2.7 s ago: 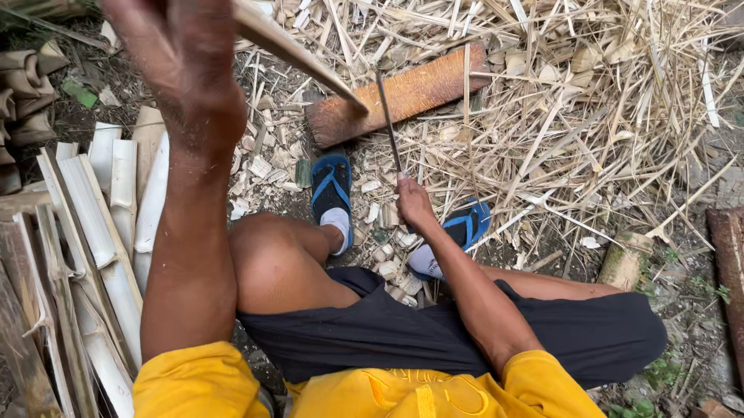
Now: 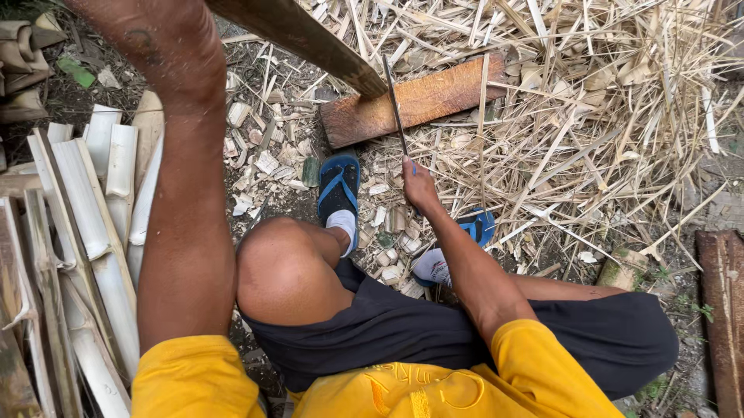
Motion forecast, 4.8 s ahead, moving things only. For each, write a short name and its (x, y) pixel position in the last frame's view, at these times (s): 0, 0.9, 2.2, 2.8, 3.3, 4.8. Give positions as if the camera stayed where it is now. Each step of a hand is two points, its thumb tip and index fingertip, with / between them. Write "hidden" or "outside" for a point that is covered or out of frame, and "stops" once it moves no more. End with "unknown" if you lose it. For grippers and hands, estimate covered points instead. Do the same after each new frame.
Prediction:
machete with blue handle: (398, 118) (396, 61) (410, 37) (394, 57) (360, 74) (363, 97)
split bamboo slat, olive-brown skin: (285, 29) (216, 56) (211, 59) (212, 57) (205, 67) (240, 24)
left hand: outside (311, 86)/(280, 39) (324, 73)/(293, 26) (317, 76)/(287, 30) (290, 80)/(251, 38) outside
right hand: (405, 152)/(403, 170) (392, 109)/(397, 97) (394, 90)/(405, 78) (373, 107)/(381, 96) (374, 134)/(384, 129) (379, 155)/(381, 163)

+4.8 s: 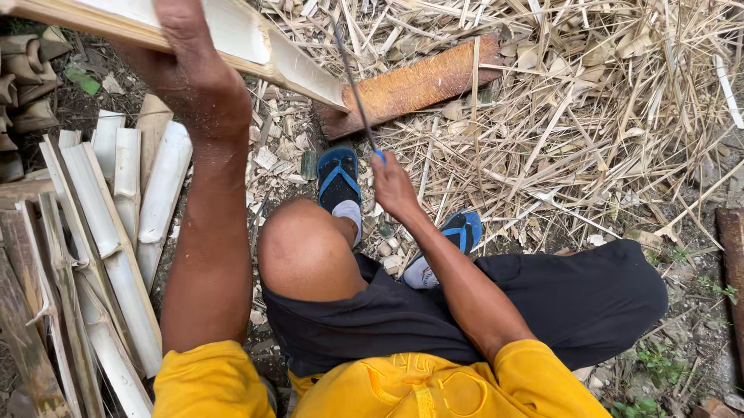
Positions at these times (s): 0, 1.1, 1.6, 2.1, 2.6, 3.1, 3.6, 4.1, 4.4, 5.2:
machete with blue handle: (357, 99) (344, 78) (355, 107) (309, 110) (359, 123) (333, 100) (361, 121) (374, 119) (393, 41) (356, 98)
split bamboo slat, olive-brown skin: (221, 37) (156, 29) (148, 24) (156, 34) (142, 45) (180, 28) (191, 39) (181, 71) (184, 91) (189, 88)
left hand: (184, 16)/outside (153, 35)/outside (163, 40)/outside (193, 45)/(133, 4) (198, 59)/(84, 18) (226, 44)/(85, 48) (223, 53)/(86, 38) (282, 73)/(254, 46) (303, 94)/(275, 69) (312, 94)/(291, 72)
right hand: (375, 156)/(378, 163) (376, 136)/(378, 152) (376, 153)/(378, 171) (345, 164)/(349, 169) (378, 166)/(377, 185) (353, 148)/(355, 158) (379, 163)/(378, 178) (388, 175)/(393, 167) (388, 98)/(397, 77) (367, 134)/(374, 128)

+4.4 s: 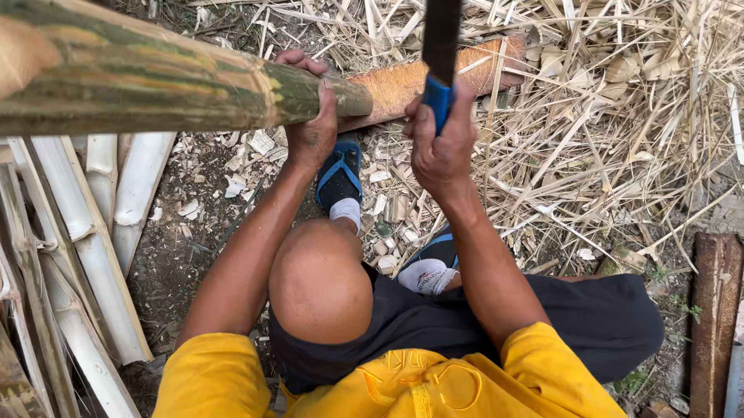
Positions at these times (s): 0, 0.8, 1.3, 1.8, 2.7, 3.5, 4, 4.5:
machete with blue handle: (441, 46) (374, 91) (395, 62) (422, 45) (335, 112) (292, 133) (297, 152) (299, 135)
split bamboo slat, olive-brown skin: (221, 87) (230, 94) (235, 93) (218, 99) (102, 127) (89, 229) stops
split bamboo slat, green patchy skin: (56, 232) (56, 232) (56, 232) (56, 232) (56, 232) (56, 232) (56, 232) (138, 221)
left hand: (328, 86)/(303, 55) (338, 87)/(321, 62) (339, 88)/(316, 61) (328, 88)/(305, 61) (228, 158)/(174, 164) (122, 173)/(94, 179) (162, 273)/(131, 271) (153, 239)/(165, 222)
right hand: (426, 107)/(438, 85) (382, 131)/(389, 125) (389, 118)/(396, 109) (399, 112)/(407, 104) (366, 177)/(376, 175) (360, 199)/(355, 198) (358, 210)/(356, 210) (370, 205)/(369, 204)

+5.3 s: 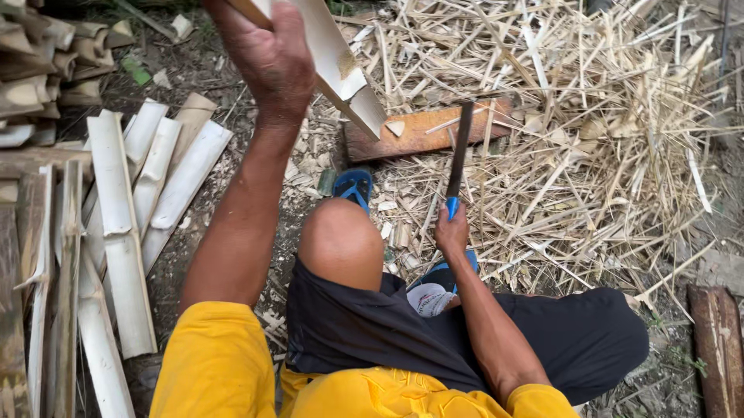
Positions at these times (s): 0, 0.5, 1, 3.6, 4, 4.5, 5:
machete with blue handle: (459, 160) (488, 139) (458, 96) (415, 119) (398, 126) (408, 146) (417, 75)
split bamboo slat, green patchy skin: (320, 46) (378, 59) (413, 75) (403, 61) (395, 61) (363, 50) (406, 74)
left hand: (280, 5)/outside (379, 31)/outside (396, 11)/(391, 6) outside outside outside (395, 50)/(382, 47)
right hand: (441, 209)/(450, 207) (465, 189)/(469, 190) (454, 173)/(465, 148) (421, 151)/(433, 142) (409, 172)/(418, 168) (412, 191)/(420, 191) (419, 153)/(436, 125)

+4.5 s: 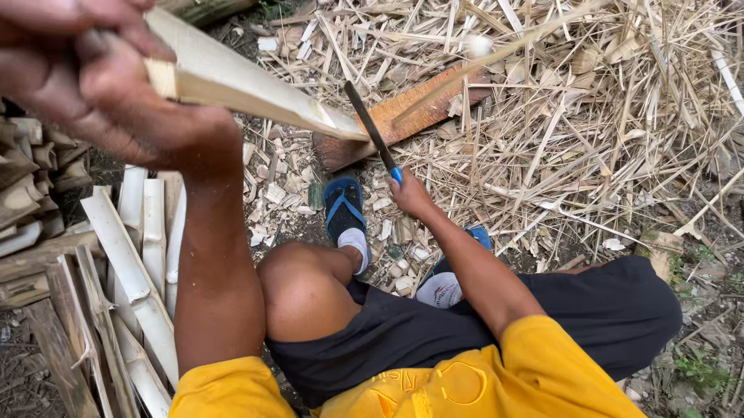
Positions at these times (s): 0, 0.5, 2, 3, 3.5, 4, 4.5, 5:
machete with blue handle: (372, 131) (332, 82) (313, 107) (361, 124) (465, 123) (351, 118) (367, 109) (397, 145)
split bamboo slat, green patchy skin: (250, 84) (298, 119) (249, 116) (199, 103) (268, 94) (265, 103) (262, 99) (258, 109)
left hand: (148, 67)/(127, 40) (229, 133)/(218, 128) (241, 164)/(165, 125) (115, 165)/(81, 112) (135, 44)/(89, 9) (191, 57)/(163, 27) (190, 61)/(166, 24) (198, 77)/(153, 65)
right hand: (389, 178)/(398, 175) (363, 168)/(373, 131) (352, 166)/(363, 151) (385, 178)/(395, 173) (436, 182)/(448, 178) (401, 215)/(383, 196) (398, 175)/(397, 190) (416, 186)/(419, 203)

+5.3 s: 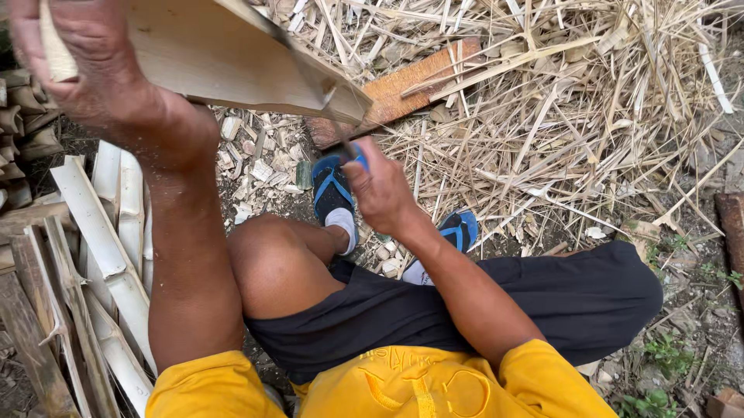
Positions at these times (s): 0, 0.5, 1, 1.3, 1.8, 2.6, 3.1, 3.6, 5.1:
machete with blue handle: (316, 93) (332, 113) (332, 78) (325, 79) (329, 87) (372, 115) (376, 123) (371, 118) (327, 70)
split bamboo slat, green patchy skin: (232, 60) (216, 66) (252, 44) (258, 43) (255, 44) (252, 46) hidden hidden (190, 98)
left hand: (140, 29)/outside (69, 49)/outside (166, 22)/outside (178, 11)/outside (213, 18)/outside (239, 61)/outside unknown
right hand: (358, 164)/(355, 163) (350, 161)/(353, 163) (369, 153)/(366, 167) (352, 157)/(351, 165) (368, 170)/(365, 182) (387, 166)/(390, 182) (389, 175)/(390, 187) (391, 171)/(396, 186) (360, 125)/(365, 118)

